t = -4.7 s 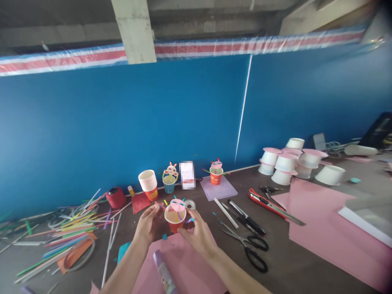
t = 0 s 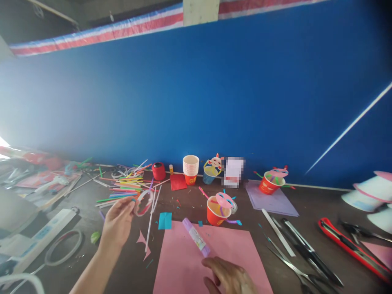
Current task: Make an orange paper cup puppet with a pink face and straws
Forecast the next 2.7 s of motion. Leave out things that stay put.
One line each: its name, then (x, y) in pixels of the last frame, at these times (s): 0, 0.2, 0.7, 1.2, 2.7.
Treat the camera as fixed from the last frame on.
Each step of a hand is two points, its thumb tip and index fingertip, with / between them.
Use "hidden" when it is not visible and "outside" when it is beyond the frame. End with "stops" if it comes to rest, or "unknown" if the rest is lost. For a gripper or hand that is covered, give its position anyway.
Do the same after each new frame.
thin roll of tape: (144, 203) (176, 222) (203, 247) (205, 249) (198, 259)
left hand: (136, 204)/(134, 198) (158, 216)/(156, 208) (179, 234)/(178, 226) (189, 224)/(184, 216) (193, 244)/(193, 236)

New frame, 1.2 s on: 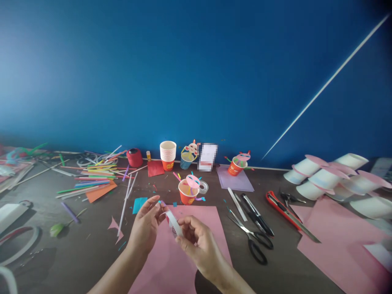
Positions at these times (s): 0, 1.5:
thin roll of tape: (173, 224) (165, 232)
left hand: (161, 205)/(158, 198) (163, 221)/(163, 214)
right hand: (176, 236)/(178, 226) (173, 239)/(169, 239)

